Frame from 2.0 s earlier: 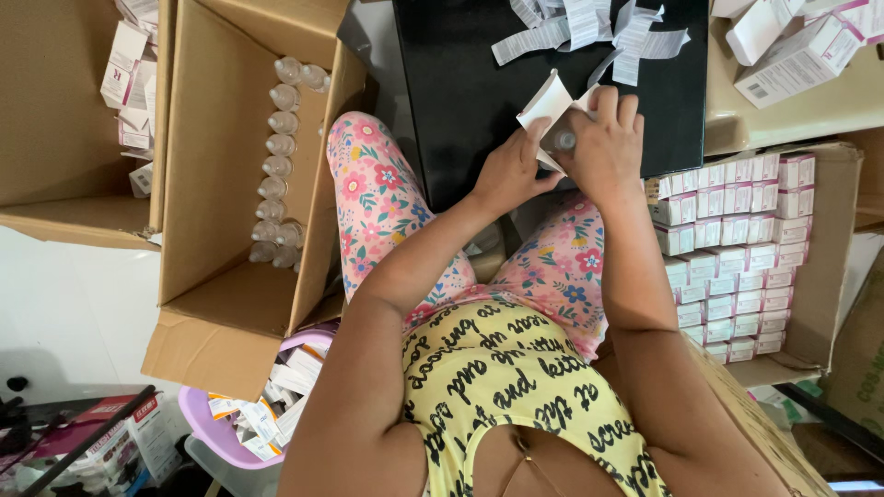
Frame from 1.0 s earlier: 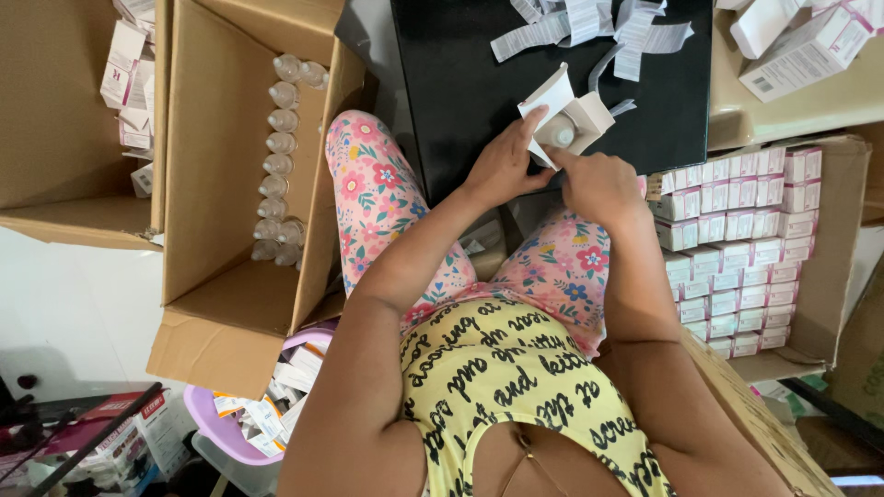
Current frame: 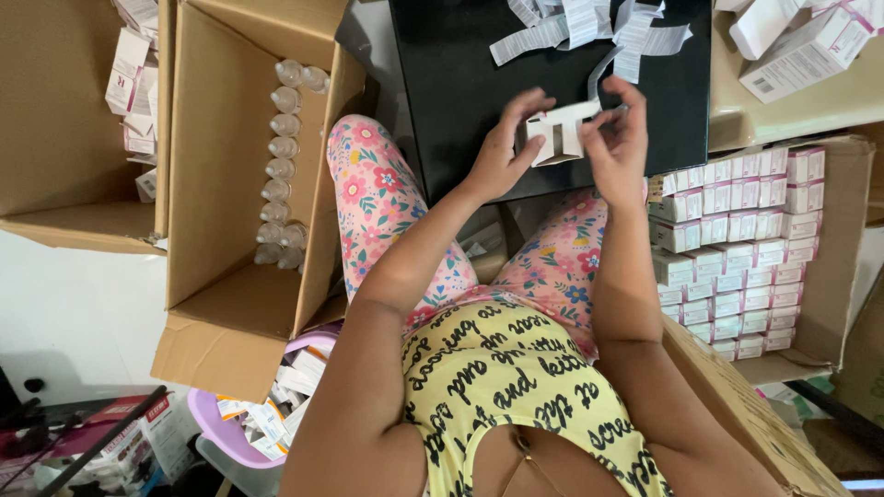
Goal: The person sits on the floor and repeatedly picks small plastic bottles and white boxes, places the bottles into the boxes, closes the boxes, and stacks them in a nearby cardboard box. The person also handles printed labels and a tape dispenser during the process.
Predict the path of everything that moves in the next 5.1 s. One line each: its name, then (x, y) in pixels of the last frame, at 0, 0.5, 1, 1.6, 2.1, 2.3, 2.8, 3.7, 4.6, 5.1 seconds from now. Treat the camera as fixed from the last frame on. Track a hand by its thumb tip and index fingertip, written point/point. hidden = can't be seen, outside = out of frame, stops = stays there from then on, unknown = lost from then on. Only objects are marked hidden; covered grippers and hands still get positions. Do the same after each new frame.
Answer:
white and pink medicine box: (559, 134) (564, 126) (565, 132) (583, 131) outside outside outside outside stops
white and pink medicine box with open flap: (762, 25) (762, 25) (762, 25) (762, 25) (762, 25) (762, 25) (762, 25) outside (538, 86) (529, 79)
left hand: (541, 139)/(538, 98) (547, 153)/(553, 126) (552, 164)/(555, 135) (559, 171)/(560, 133) (573, 149)/(571, 99) (570, 140)/(571, 104) (568, 133)/(567, 106) (583, 132)/(583, 108) (529, 114)/(502, 45) (463, 81)/(492, 67)
right hand: (582, 128)/(602, 93) (572, 148)/(577, 140) (568, 153)/(578, 148) (563, 159)/(584, 139) (874, 104)/outside outside (784, 40)/outside outside (598, 100)/(593, 59) (526, 121)/(541, 58)

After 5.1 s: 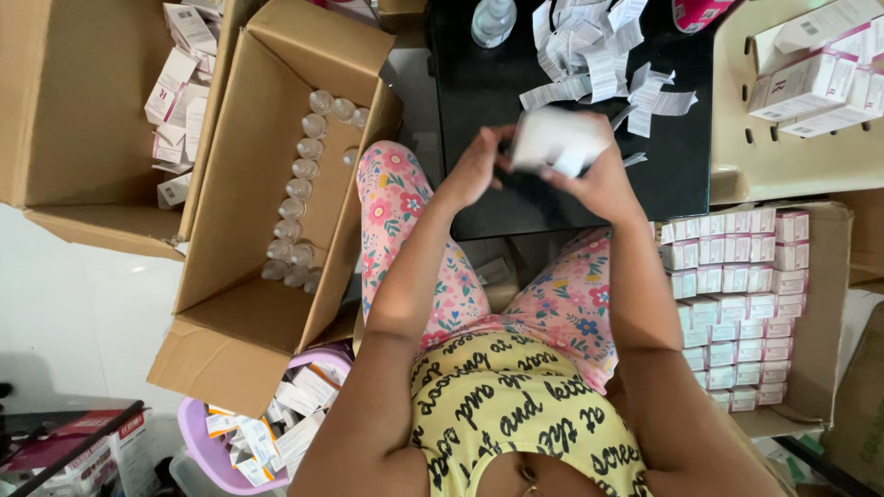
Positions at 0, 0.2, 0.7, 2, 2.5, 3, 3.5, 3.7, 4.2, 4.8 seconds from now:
white and pink medicine box with open flap: (555, 142) (533, 133) (529, 151) (555, 80) (818, 121) (838, 124) outside stops
folded printed paper strip: (628, 149) (628, 149) (628, 149) (628, 149) (628, 149) (641, 134) (602, 124) (580, 116) (579, 99) (588, 93)
small clear plastic bottle: (493, 22) (493, 22) (493, 22) (493, 22) (493, 22) (493, 22) (493, 22) (493, 22) (493, 22) (508, 32)
left hand: (493, 137)/(517, 126) (524, 175)/(505, 108) (535, 174)/(525, 116) (471, 124)/(466, 115) (524, 124)/(514, 105) (619, 190)/(642, 163) (589, 158)/(594, 148) (567, 146)/(568, 138) (530, 54)/(504, 20) (521, 54)/(497, 18)
right hand: (545, 175)/(563, 124) (540, 167)/(558, 120) (585, 113)/(581, 105) (525, 169)/(555, 124) (736, 156)/(816, 172) (765, 130)/(829, 149) (643, 157)/(649, 142) (597, 145)/(586, 131) (577, 133)/(591, 128) (596, 102)/(603, 76)

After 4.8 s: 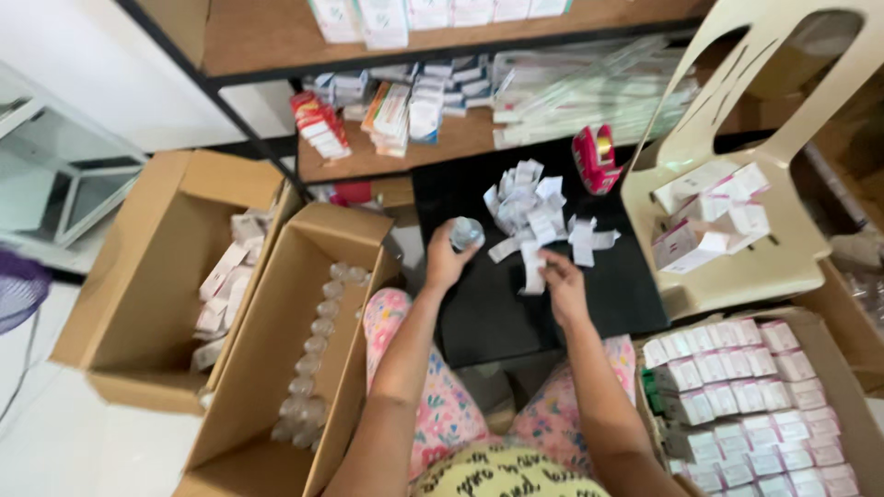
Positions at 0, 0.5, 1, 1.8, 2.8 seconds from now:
folded printed paper strip: (532, 269) (526, 287) (516, 289) (504, 270) (521, 286)
small clear plastic bottle: (466, 233) (490, 281) (493, 295) stops
left hand: (476, 246)/(456, 225) (496, 298)/(479, 263) (500, 309)/(483, 261) (504, 310)/(484, 263) (503, 301)/(486, 270)
right hand: (539, 275)/(540, 257) (524, 270)/(516, 259) (497, 271)/(491, 268) (502, 272)/(495, 268) (511, 272)/(509, 265)

